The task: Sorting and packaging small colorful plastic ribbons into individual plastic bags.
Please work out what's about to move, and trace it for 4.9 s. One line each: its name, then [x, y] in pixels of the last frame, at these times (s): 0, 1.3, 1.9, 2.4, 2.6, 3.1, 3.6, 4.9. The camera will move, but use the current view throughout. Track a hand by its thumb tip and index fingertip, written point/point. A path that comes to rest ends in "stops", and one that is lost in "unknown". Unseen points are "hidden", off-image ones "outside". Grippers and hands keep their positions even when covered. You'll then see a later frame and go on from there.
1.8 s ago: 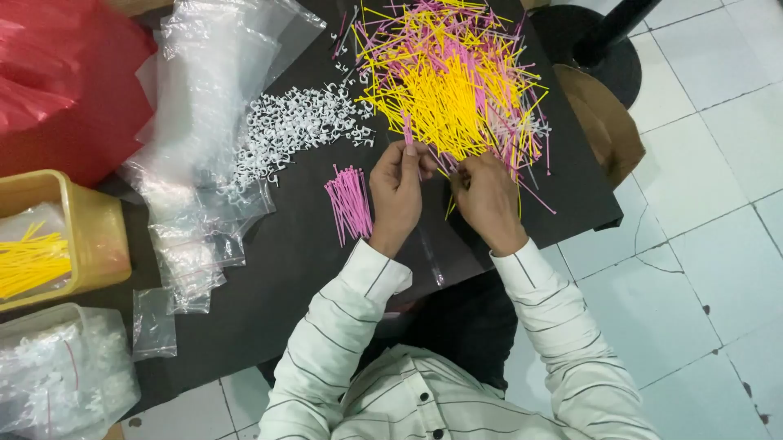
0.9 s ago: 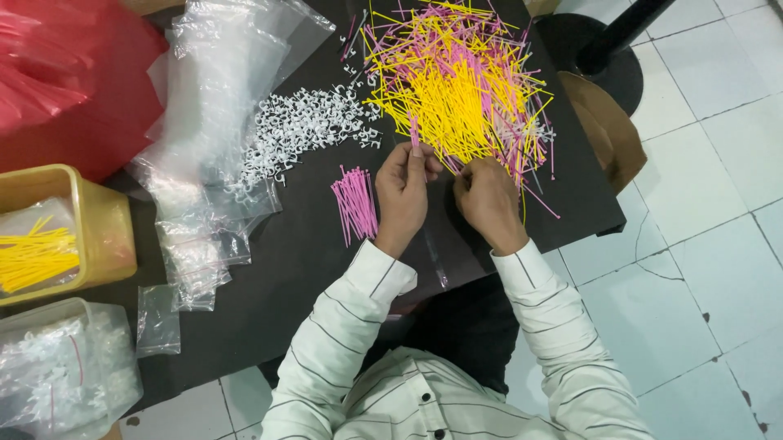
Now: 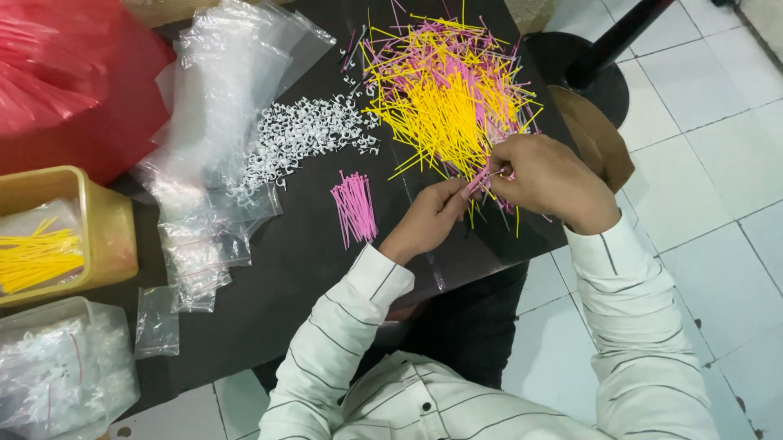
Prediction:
small bunch of pink plastic ribbons: [477, 182] [394, 194] hidden hidden hidden hidden hidden hidden
left hand: [466, 188]/[478, 201] [379, 238]/[341, 205] [391, 249]/[334, 203] [394, 265]/[334, 173] [394, 263]/[351, 166] [394, 258]/[354, 165] [391, 248]/[364, 171] [225, 161]/[185, 154]
right hand: [489, 179]/[497, 180] [398, 207]/[401, 215] [385, 214]/[381, 201] [385, 207]/[381, 182] [377, 212]/[370, 186] [383, 206]/[374, 181] [381, 204]/[372, 181] [382, 205]/[377, 193]

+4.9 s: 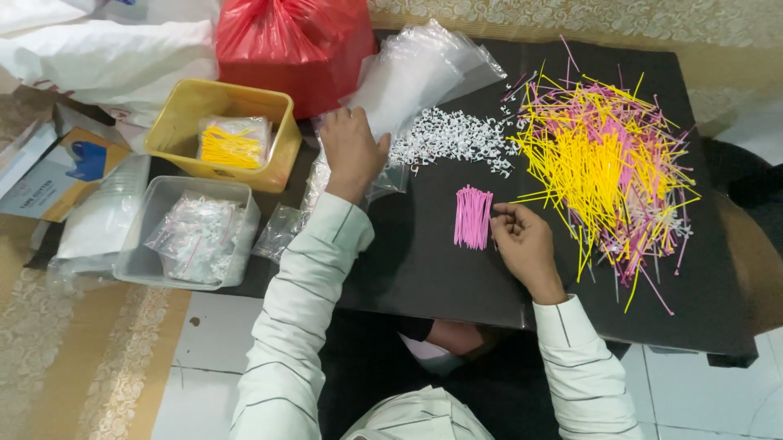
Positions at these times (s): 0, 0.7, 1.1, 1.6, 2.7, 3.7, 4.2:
clear plastic bag: hidden [392, 96] [418, 94] [475, 108] [478, 109] [464, 114] [468, 115]
left hand: [387, 137]/[363, 121] [339, 104]/[345, 104] [385, 95]/[386, 98] [458, 144]/[455, 146] [470, 144]/[471, 143] [474, 153]/[472, 152] [470, 155]/[472, 154]
right hand: [498, 221]/[496, 210] [495, 223]/[494, 214] [498, 211]/[496, 203] [483, 151]/[482, 147] [489, 165]/[516, 126] [473, 188]/[474, 176] [467, 217]/[495, 212]

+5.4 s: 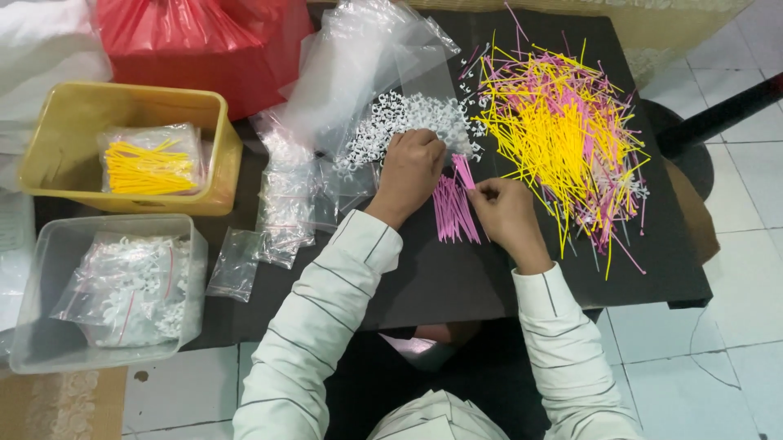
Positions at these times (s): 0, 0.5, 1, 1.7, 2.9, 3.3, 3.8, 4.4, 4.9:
clear plastic bag: [434, 104] [424, 106] [414, 112] [410, 105] [419, 104] [405, 105] [409, 104] [414, 105] [418, 106]
left hand: [442, 151]/[443, 151] [446, 154]/[445, 157] [443, 150]/[444, 147] [444, 136]/[445, 134] [450, 144]/[450, 143] [445, 143]/[447, 141] [446, 137]/[446, 135] [446, 140]/[448, 139] [447, 145]/[449, 143]
right hand: [473, 190]/[474, 190] [454, 158]/[455, 159] [460, 194]/[478, 183] [446, 172]/[457, 172] [459, 159]/[463, 159] [468, 169]/[465, 160] [463, 184]/[454, 178] [458, 220]/[484, 210] [468, 219]/[472, 217]

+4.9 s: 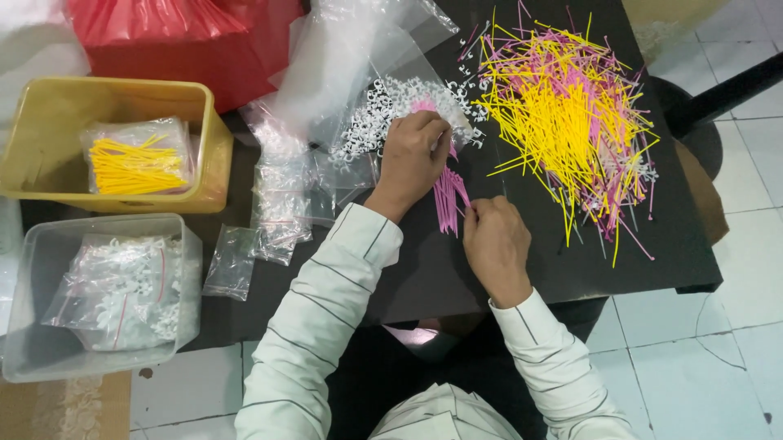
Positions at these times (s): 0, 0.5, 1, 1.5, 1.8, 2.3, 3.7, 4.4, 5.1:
bundle of pink plastic ribbons: [450, 199] [449, 200] [449, 200] [450, 192] [448, 191] [443, 129] [442, 132] [438, 122] [444, 137]
right hand: [471, 210]/[475, 208] [481, 194]/[482, 196] [464, 166]/[476, 159] [457, 214]/[466, 207] [466, 212]/[469, 211] [483, 202]/[482, 202] [467, 215]/[470, 216] [458, 142]/[457, 137] [466, 212]/[470, 214]

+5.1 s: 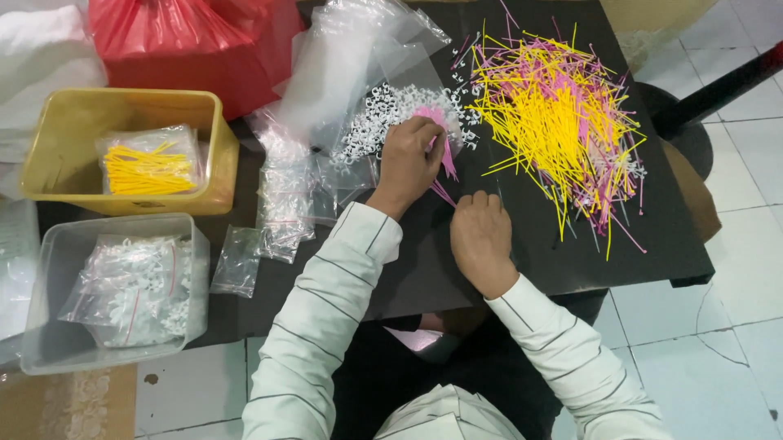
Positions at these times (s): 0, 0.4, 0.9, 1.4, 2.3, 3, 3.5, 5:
bundle of pink plastic ribbons: [442, 141] [440, 140] [444, 139] [442, 137] [442, 139] [441, 142] [443, 143] [504, 194]
clear plastic bag: [422, 100] [419, 101] [421, 100] [423, 99] [422, 99] [424, 99] [425, 101] [531, 140]
left hand: [443, 137]/[444, 134] [443, 137]/[444, 135] [442, 137]/[442, 135] [442, 138]/[442, 137] [442, 137]/[443, 137] [442, 140]/[442, 139] [444, 143]/[444, 142] [534, 63]/[546, 63]
right hand: [465, 212]/[469, 214] [475, 213]/[477, 216] [454, 178]/[461, 177] [443, 181]/[447, 186] [455, 169]/[459, 167] [431, 212]/[461, 187] [439, 189]/[470, 168] [621, 65]/[597, 79]

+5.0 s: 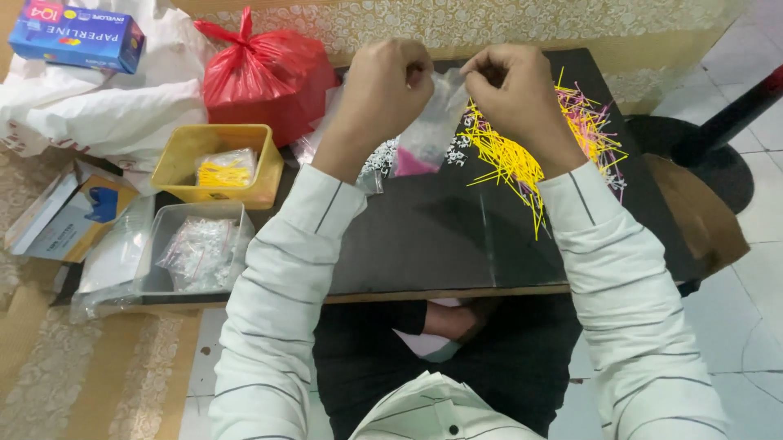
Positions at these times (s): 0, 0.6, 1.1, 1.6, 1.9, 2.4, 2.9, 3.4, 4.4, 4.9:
bundle of pink plastic ribbons: [415, 163] [424, 201] [428, 201] [433, 196] [432, 197] [435, 203] [436, 200] [436, 198] [434, 185] [436, 189]
clear plastic bag: [427, 126] [430, 233] [426, 234] [433, 226] [440, 223] [431, 233] [436, 228] [437, 224] [430, 213] [437, 213]
left hand: [414, 78]/[427, 78] [415, 216]/[419, 205] [409, 215]/[419, 204] [422, 221]/[428, 207] [434, 227]/[430, 202] [416, 219]/[435, 208] [433, 220]/[432, 197] [445, 230]/[443, 182] [420, 195]/[419, 169] [420, 257]/[427, 214]
right hand: [473, 76]/[461, 86] [457, 238]/[458, 235] [460, 232]/[461, 232] [461, 231]/[462, 231] [462, 229]/[463, 230] [459, 228]/[461, 230] [454, 232]/[461, 219] [461, 229]/[462, 219] [462, 228]/[464, 217] [450, 230]/[446, 227]

